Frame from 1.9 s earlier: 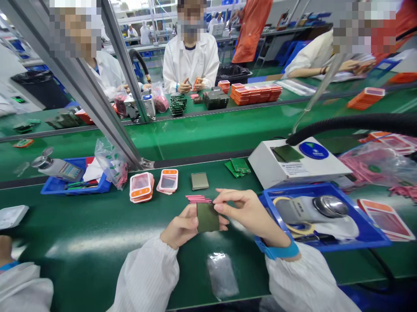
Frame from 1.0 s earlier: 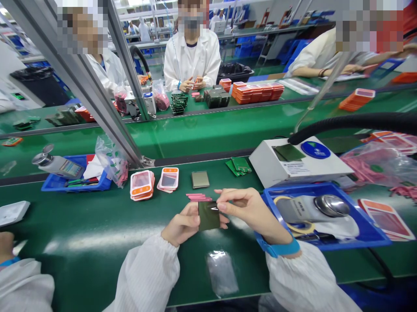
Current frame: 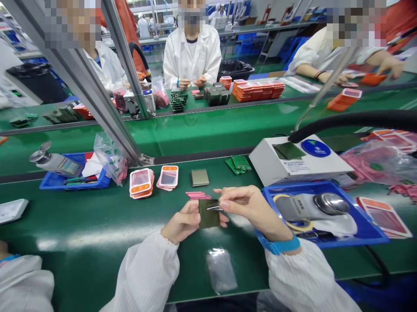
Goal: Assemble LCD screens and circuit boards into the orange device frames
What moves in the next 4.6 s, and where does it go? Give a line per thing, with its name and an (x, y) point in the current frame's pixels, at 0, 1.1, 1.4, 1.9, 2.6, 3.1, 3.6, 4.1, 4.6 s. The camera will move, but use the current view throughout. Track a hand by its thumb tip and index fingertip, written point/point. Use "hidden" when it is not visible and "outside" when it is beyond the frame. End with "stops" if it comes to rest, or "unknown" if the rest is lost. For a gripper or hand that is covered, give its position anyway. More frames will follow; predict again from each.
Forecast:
left hand: (201, 219)/(220, 205) (200, 218)/(219, 205) (200, 218)/(220, 206) (200, 218)/(220, 205) (201, 218)/(223, 209) (201, 219)/(222, 209) (201, 218)/(221, 208) (200, 217)/(218, 208) (198, 212)/(216, 197)
right hand: (218, 205)/(221, 211) (220, 205)/(222, 209) (218, 204)/(218, 209) (217, 205)/(216, 207) (217, 204)/(216, 205) (215, 204)/(215, 206) (213, 204)/(216, 209) (212, 203)/(215, 208) (209, 224)/(207, 204)

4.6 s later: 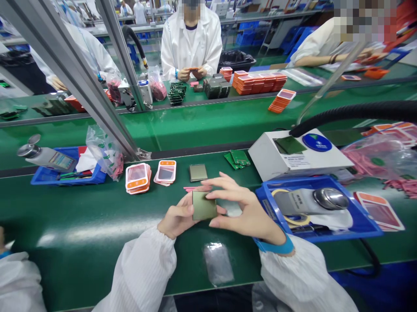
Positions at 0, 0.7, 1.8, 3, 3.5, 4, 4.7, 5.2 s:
dark green LCD panel: (204, 205) (229, 190) hidden hidden hidden hidden hidden (223, 195)
dark green LCD panel with white back: (198, 172) (198, 172) (198, 172) (199, 175) (200, 180) (204, 203) (206, 205) (206, 207)
left hand: (195, 208)/(214, 192) (218, 219)/(210, 215) (205, 207)/(206, 202) (200, 198)/(205, 195) (192, 184)/(203, 189) (198, 200)/(209, 197) (206, 200)/(213, 203) (204, 200)/(210, 204)
right hand: (206, 219)/(204, 200) (228, 193)/(225, 186) (200, 180)/(192, 179) (201, 186)/(192, 182) (205, 192)/(197, 188) (213, 197)/(215, 201) (210, 194)/(210, 198) (208, 194)/(210, 196)

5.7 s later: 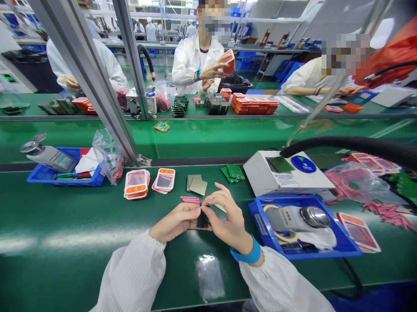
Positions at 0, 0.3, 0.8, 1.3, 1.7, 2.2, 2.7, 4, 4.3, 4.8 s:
dark green LCD panel with white back: (203, 218) (202, 218) (204, 221) (203, 225) (202, 227) (201, 227) (199, 233) (195, 237) (198, 229) (189, 212)
clear protective film: hidden hidden hidden hidden (208, 231) (215, 232) (219, 223) hidden hidden (231, 231)
left hand: (202, 210)/(206, 215) (202, 210)/(207, 215) (204, 213)/(210, 220) (201, 216)/(211, 222) (192, 223)/(214, 223) (185, 225)/(212, 212) (184, 234)/(214, 219) (175, 232)/(213, 226) (183, 230)/(212, 217) (176, 211)/(200, 201)
right hand: (206, 204)/(207, 208) (206, 204)/(207, 207) (205, 205)/(205, 207) (207, 208)/(206, 212) (218, 221)/(230, 228) (226, 217)/(238, 215) (228, 220)/(240, 215) (235, 213)/(245, 210) (232, 197)/(242, 199) (235, 217)/(246, 221)

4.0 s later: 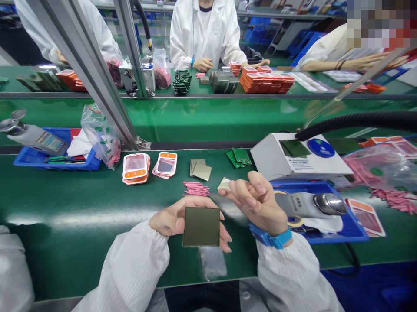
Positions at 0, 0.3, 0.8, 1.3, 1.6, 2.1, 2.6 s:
dark green LCD panel with white back: (202, 227) (205, 219) (194, 199) (200, 199) (201, 199) (202, 199) (207, 206)
clear protective film: hidden hidden (239, 219) (212, 255) (212, 256) stops
left hand: (179, 223)/(221, 215) (188, 220)/(221, 204) (180, 199)/(205, 187) (190, 198)/(212, 189) (191, 197)/(212, 189) (193, 196)/(212, 189) (196, 205)/(216, 195)
right hand: (248, 201)/(258, 197) (244, 183)/(254, 185) (243, 204)/(255, 207) (223, 242)/(226, 248) (225, 246)/(223, 253) (223, 255)/(214, 251) (209, 278)/(197, 258)

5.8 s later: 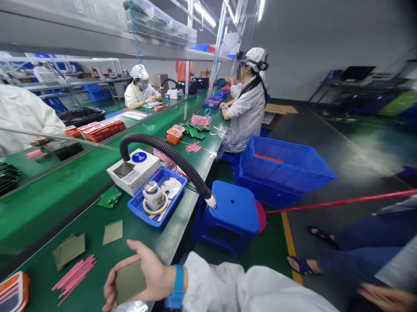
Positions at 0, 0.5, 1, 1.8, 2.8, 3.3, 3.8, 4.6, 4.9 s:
dark green LCD panel with white back: (130, 281) (206, 251) (224, 225) (220, 224) (242, 219) (227, 235) (191, 293) outside outside
orange device frame: hidden hidden (208, 280) (207, 263) (225, 228) (216, 259) outside outside outside
right hand: (135, 243)/(107, 277) (198, 224)/(190, 244) (219, 206)/(214, 216) (216, 206)/(210, 217) (237, 200)/(234, 207) (220, 214)/(215, 225) (178, 281)/(174, 283) (112, 289)/(115, 291) (89, 301)/(95, 299)

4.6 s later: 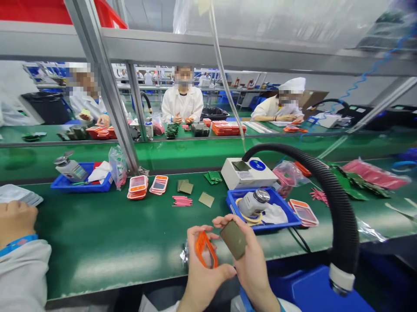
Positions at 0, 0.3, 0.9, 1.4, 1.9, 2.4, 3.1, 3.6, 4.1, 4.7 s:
dark green LCD panel with white back: (234, 239) (215, 231) (206, 218) (228, 244) (227, 235) (218, 245) (216, 251) (214, 256) (212, 265) (195, 249)
orange device frame: (206, 251) (200, 244) (192, 226) (207, 246) (210, 242) (212, 262) (212, 264) (212, 267) (215, 266) (194, 244)
left hand: (234, 266)/(205, 233) (221, 261)/(202, 225) (211, 234)/(192, 212) (211, 250)/(234, 246) (205, 236)/(225, 229) (202, 223)/(229, 238) (205, 225)/(222, 244) (205, 226)/(225, 244) (207, 223)/(223, 236) (203, 235)/(197, 225)
right hand: (235, 218)/(226, 221) (217, 210)/(208, 212) (208, 200)/(198, 205) (259, 251)/(221, 209) (250, 246)/(218, 209) (242, 252)/(209, 224) (240, 260)/(209, 234) (236, 266)/(210, 239) (233, 270)/(205, 246) (220, 223)/(215, 220)

